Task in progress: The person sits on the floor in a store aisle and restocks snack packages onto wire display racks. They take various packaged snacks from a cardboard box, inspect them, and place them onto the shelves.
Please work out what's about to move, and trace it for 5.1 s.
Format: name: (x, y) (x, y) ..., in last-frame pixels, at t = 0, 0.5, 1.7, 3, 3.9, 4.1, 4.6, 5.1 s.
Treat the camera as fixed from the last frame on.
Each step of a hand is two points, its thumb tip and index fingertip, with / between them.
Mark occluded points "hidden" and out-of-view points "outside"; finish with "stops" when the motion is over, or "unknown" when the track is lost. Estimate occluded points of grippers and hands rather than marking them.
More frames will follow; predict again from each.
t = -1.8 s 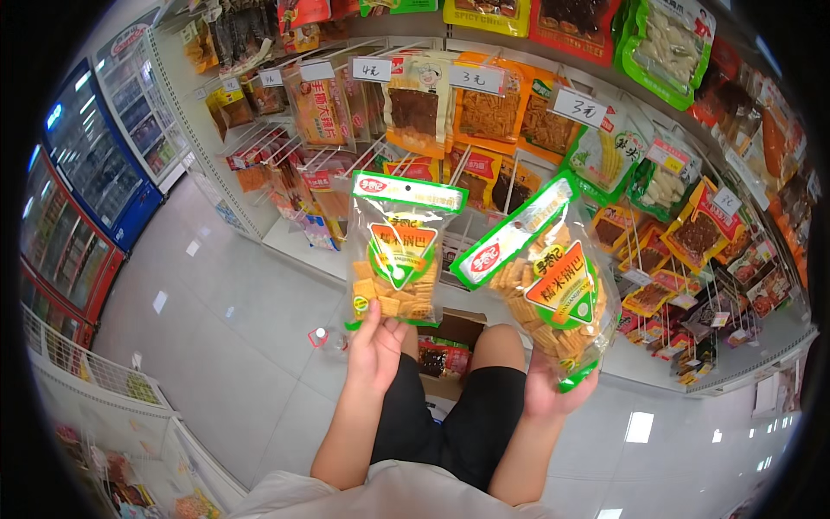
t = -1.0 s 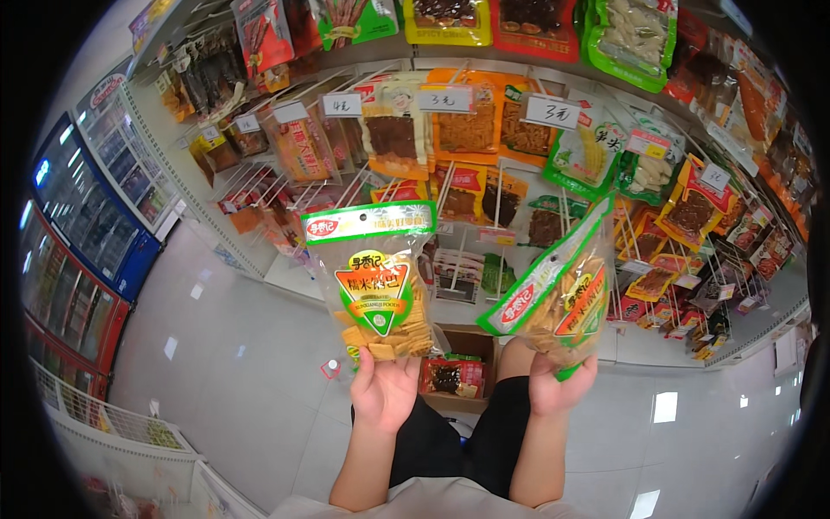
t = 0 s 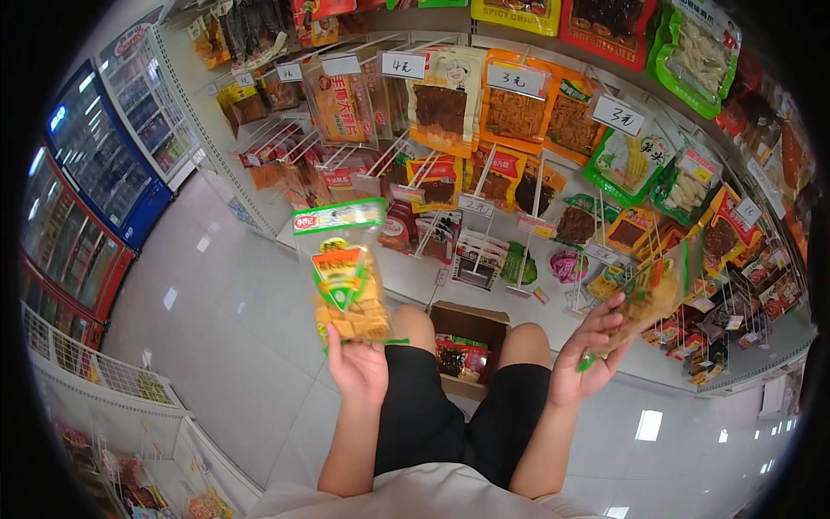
green-trimmed clear bag of rice crackers: (345, 276) (387, 305) (409, 320) (482, 307) (431, 328) (443, 331) (526, 356) (654, 330)
green-trimmed clear bag of rice crackers: (648, 296) (626, 303) (569, 291) (536, 301) (585, 412) (616, 395) (671, 361) (701, 353)
left hand: (328, 327)/(343, 304) (364, 330)/(373, 317) (339, 335)/(357, 316) (472, 376)/(463, 331) (414, 339)/(428, 339) (434, 354)/(442, 337) (510, 378)/(509, 359) (646, 342)/(643, 331)
right hand: (630, 339)/(622, 292) (627, 333)/(624, 321) (569, 326)/(575, 310) (512, 343)/(531, 311) (586, 428)/(587, 418) (614, 416)/(614, 408) (663, 378)/(663, 370) (694, 372)/(694, 358)

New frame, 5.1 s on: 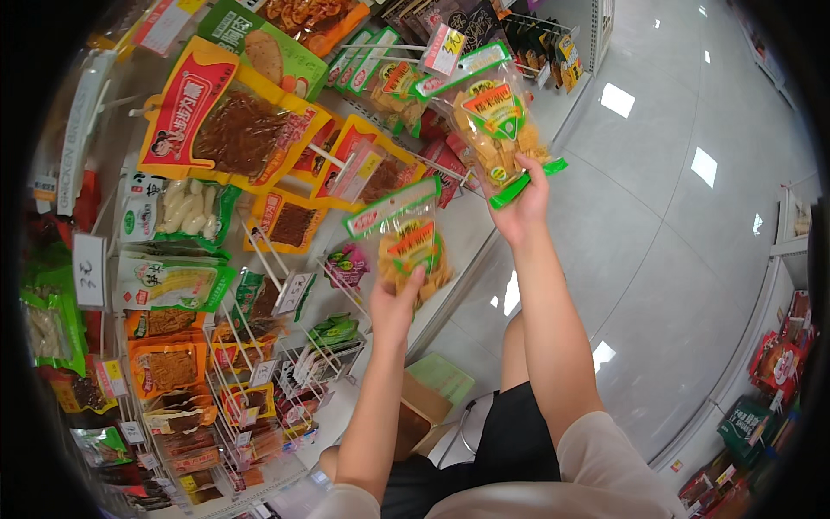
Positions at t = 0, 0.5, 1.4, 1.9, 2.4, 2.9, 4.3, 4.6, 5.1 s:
green-trimmed clear bag of rice crackers: (409, 247) (434, 128) (444, 114) (443, 111) (400, 103) (401, 103) hidden hidden hidden
green-trimmed clear bag of rice crackers: (495, 126) (501, 112) (508, 109) (510, 114) (509, 118) (475, 117) (409, 113) stops
left hand: (422, 270)/(412, 256) (454, 149)/(440, 138) (468, 125)/(460, 120) (462, 123)/(457, 118) (410, 117)/(403, 131) (404, 129)/(416, 120) (455, 366)/(463, 371) (413, 428)/(411, 423) (438, 457)/(426, 447)
right hand: (523, 154)/(502, 136) (527, 143)/(508, 125) (534, 139)/(513, 120) (535, 140)/(516, 122) (538, 144)/(520, 127) (511, 139)/(488, 124) (476, 179)/(467, 180) (465, 193)/(461, 194) (408, 279)/(415, 283)

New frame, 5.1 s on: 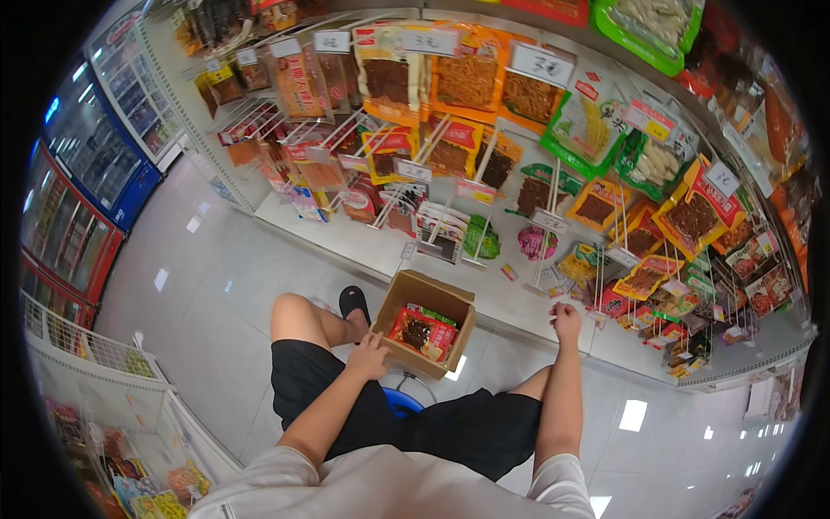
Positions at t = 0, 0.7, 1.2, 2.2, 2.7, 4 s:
open cardboard box: (424, 326) (424, 326) (430, 323) (423, 333) (409, 346) (441, 375)
left hand: (388, 365)/(392, 350) (382, 302)/(383, 292) (395, 318)/(398, 312) (411, 289)/(404, 286) (376, 291)/(376, 292) (422, 280)/(440, 295)
right hand: (562, 304)/(556, 308) (445, 408)/(444, 396) (421, 369)/(421, 352) (422, 377)/(407, 365) (413, 410)/(390, 393) (392, 458)/(381, 421)

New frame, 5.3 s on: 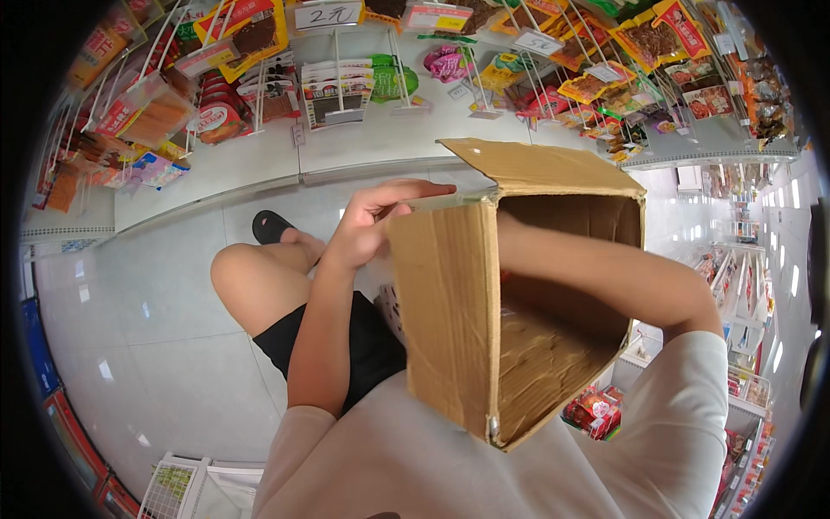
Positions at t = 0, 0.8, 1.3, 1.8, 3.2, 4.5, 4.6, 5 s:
open cardboard box: (519, 296) (508, 290) (507, 278) (473, 232) (427, 257) (374, 185) (358, 205) (385, 181)
green and white chicken feet packet: hidden hidden hidden hidden (463, 226) (510, 207) (496, 204) (443, 218)
orange and red dried tofu packet: hidden (493, 264) (473, 219) (456, 221) (438, 210) (487, 186) (468, 182) (405, 205)
cream and orange snack packet: hidden hidden hidden hidden (423, 210) (461, 182) (441, 179) (382, 197)
left hand: (409, 207)/(436, 194) (393, 216)/(417, 203) (390, 211)/(408, 188) (419, 233)/(446, 199) (387, 254)/(371, 256) (344, 231)/(337, 223) (337, 237)/(328, 232) (351, 220)/(357, 208)
right hand: (447, 254)/(434, 235) (464, 244)/(446, 218) (445, 289)/(435, 263) (431, 271)/(423, 262) (475, 248)/(481, 242) (519, 219)/(501, 197) (503, 221)/(486, 195) (456, 236)/(442, 209)

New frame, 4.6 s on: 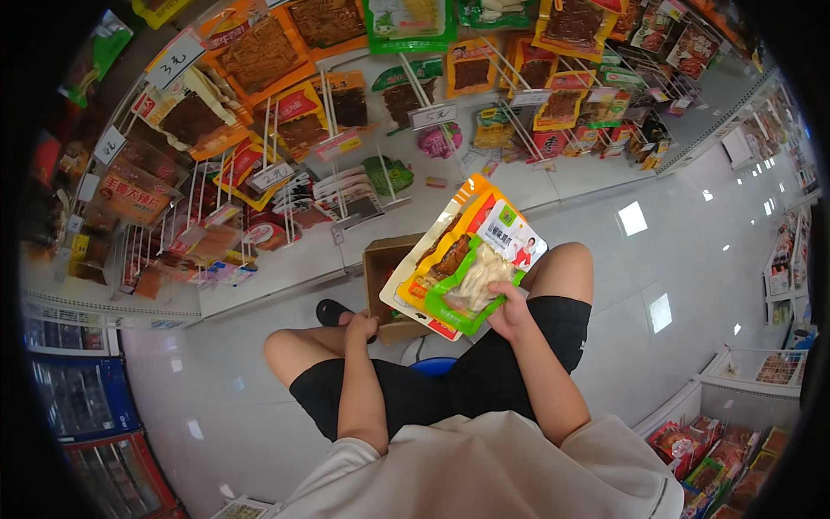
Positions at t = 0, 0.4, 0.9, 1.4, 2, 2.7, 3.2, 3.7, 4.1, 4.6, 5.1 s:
open cardboard box: (399, 285) (402, 268) stops
green and white chicken feet packet: (486, 270) (438, 293) (425, 287) (474, 269) (456, 275) (482, 300) (502, 271) (523, 272) (496, 266) (449, 265) (451, 269)
orange and red dried tofu packet: (454, 257) (403, 287) (395, 281) (455, 265) (437, 271) (474, 297) (493, 305) (512, 294) (473, 263) (419, 274) (419, 278)
cream and orange snack packet: (428, 259) (383, 284) (372, 275) (357, 263) (387, 291) (407, 291) (414, 304) (449, 334) (414, 301) (398, 277) (402, 301)
left hand: (378, 316)/(374, 312) (362, 305)/(372, 294) (380, 292)/(383, 291) (343, 283)/(344, 274) (393, 314)/(388, 289) (366, 298)/(360, 278) (366, 299)/(356, 273) (403, 329)/(423, 303) (399, 314)/(403, 297) (405, 312)/(408, 278) (403, 295)/(412, 280)
right hand: (492, 285)/(479, 263) (449, 307)/(439, 284) (432, 300)/(429, 291) (479, 275)/(464, 262) (465, 285)/(450, 269) (481, 272)/(465, 274) (501, 262)/(477, 263) (502, 269)/(485, 277) (500, 269)/(491, 258) (467, 274)/(464, 261) (469, 275)/(466, 267)

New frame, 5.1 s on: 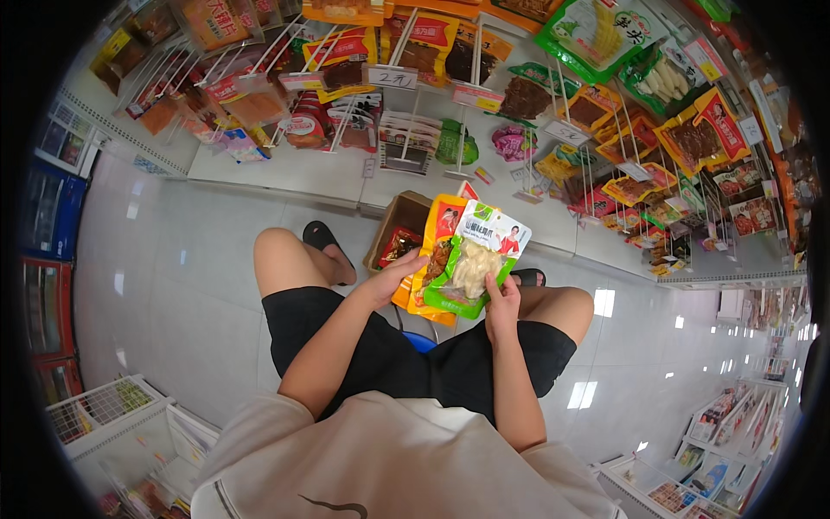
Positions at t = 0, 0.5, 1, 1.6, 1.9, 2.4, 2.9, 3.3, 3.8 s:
green and white chicken feet packet: (476, 261) (511, 266) (489, 261) (482, 271) (476, 272) (482, 274) (473, 276) (493, 269) (591, 228)
orange and red dried tofu packet: (444, 253) (428, 229) (420, 224) (419, 220) (420, 222) (424, 225) (430, 224) (451, 217) (570, 181)
cream and orange snack packet: (415, 266) (398, 222) (388, 222) (387, 210) (390, 211) (393, 215) (390, 217) (405, 209) (470, 242)
left hand: (423, 262)/(432, 251) (409, 240)/(405, 228) (402, 240)/(398, 228) (400, 240)/(395, 223) (399, 241)/(394, 227) (405, 245)/(401, 229) (403, 242)/(399, 227) (418, 240)/(413, 223) (459, 260)/(449, 235)
right hand: (490, 275)/(489, 266) (525, 273)/(515, 261) (514, 270)/(496, 262) (511, 271)/(496, 262) (503, 270)/(489, 262) (509, 271)/(493, 264) (484, 273)/(481, 265) (496, 277)/(496, 262) (598, 237)/(595, 225)

